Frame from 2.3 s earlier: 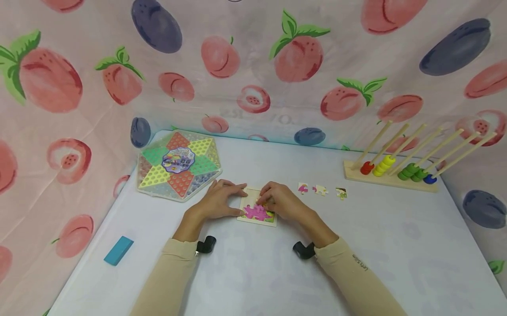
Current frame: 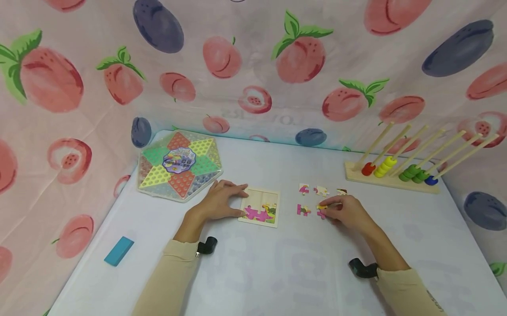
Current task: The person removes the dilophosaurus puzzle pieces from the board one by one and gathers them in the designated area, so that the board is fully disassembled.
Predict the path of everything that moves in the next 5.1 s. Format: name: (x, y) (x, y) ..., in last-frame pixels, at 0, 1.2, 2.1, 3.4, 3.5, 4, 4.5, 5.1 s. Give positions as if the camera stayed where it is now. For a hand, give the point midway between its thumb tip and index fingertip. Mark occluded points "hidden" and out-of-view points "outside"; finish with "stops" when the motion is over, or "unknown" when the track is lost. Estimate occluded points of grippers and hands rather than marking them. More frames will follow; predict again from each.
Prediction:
right hand: (321, 208) (321, 209) (324, 209) (269, 208) (268, 210) stops

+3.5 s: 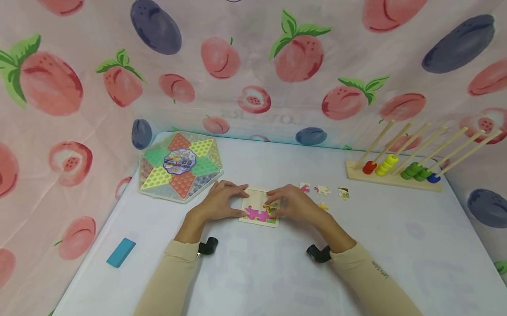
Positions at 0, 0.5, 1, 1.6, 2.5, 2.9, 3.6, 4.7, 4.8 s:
yellow and green puzzle piece: (271, 208) (273, 209) (273, 208) (274, 207) (274, 207) (277, 203) (335, 194) (341, 211) (341, 211)
right hand: (268, 210) (268, 214) (268, 214) (268, 214) (269, 213) (275, 207) (332, 197) (343, 213) (344, 212)

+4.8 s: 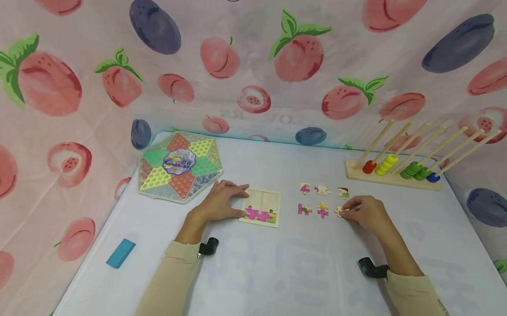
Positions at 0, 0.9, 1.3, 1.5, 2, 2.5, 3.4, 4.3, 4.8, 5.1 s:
pink corner puzzle piece: (250, 212) (250, 212) (250, 212) (250, 212) (250, 212) (250, 212) (251, 215) (253, 214) (254, 213) (260, 208)
right hand: (343, 212) (345, 210) (333, 202) (319, 197) (275, 198) (256, 211) (251, 214) (253, 214) (253, 216) (258, 211)

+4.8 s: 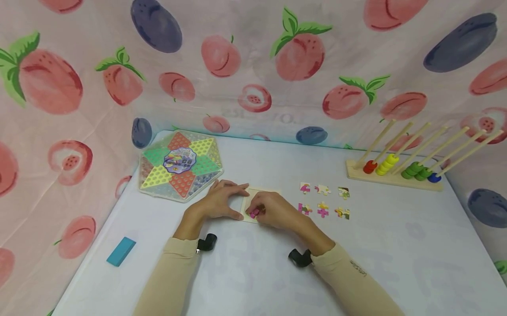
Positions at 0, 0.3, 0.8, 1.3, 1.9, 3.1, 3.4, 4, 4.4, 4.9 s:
pink corner puzzle piece: (254, 212) (260, 207) (297, 201) (311, 222) (305, 230) stops
right hand: (253, 215) (258, 211) (295, 205) (311, 222) (305, 231) (304, 231) (304, 230) (297, 226) (276, 216) (262, 213)

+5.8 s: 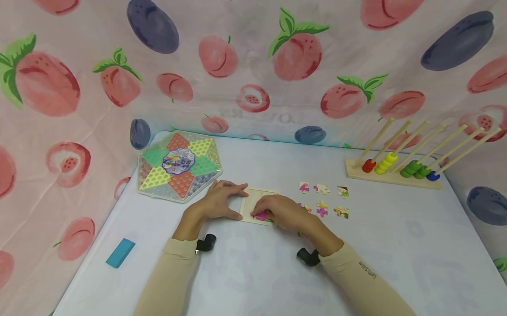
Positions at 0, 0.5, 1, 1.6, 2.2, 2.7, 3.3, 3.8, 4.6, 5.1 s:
mostly pink puzzle piece: (261, 216) (260, 216) (261, 216) (261, 215) (262, 212) (286, 198) (332, 210) (331, 226) (324, 231) (324, 232)
right hand: (259, 217) (260, 216) (260, 215) (262, 216) (261, 216) (284, 203) (330, 211) (333, 229) (327, 232) (325, 232)

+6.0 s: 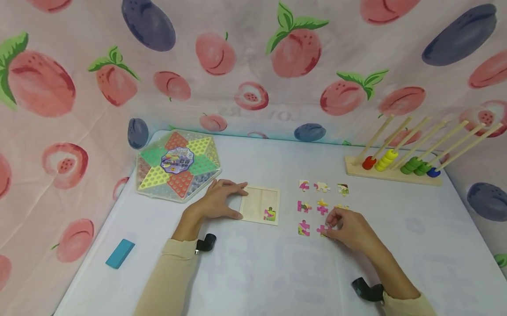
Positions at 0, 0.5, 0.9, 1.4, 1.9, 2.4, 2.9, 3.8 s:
right hand: (326, 228) (318, 212) (294, 201) (271, 208) (269, 215) stops

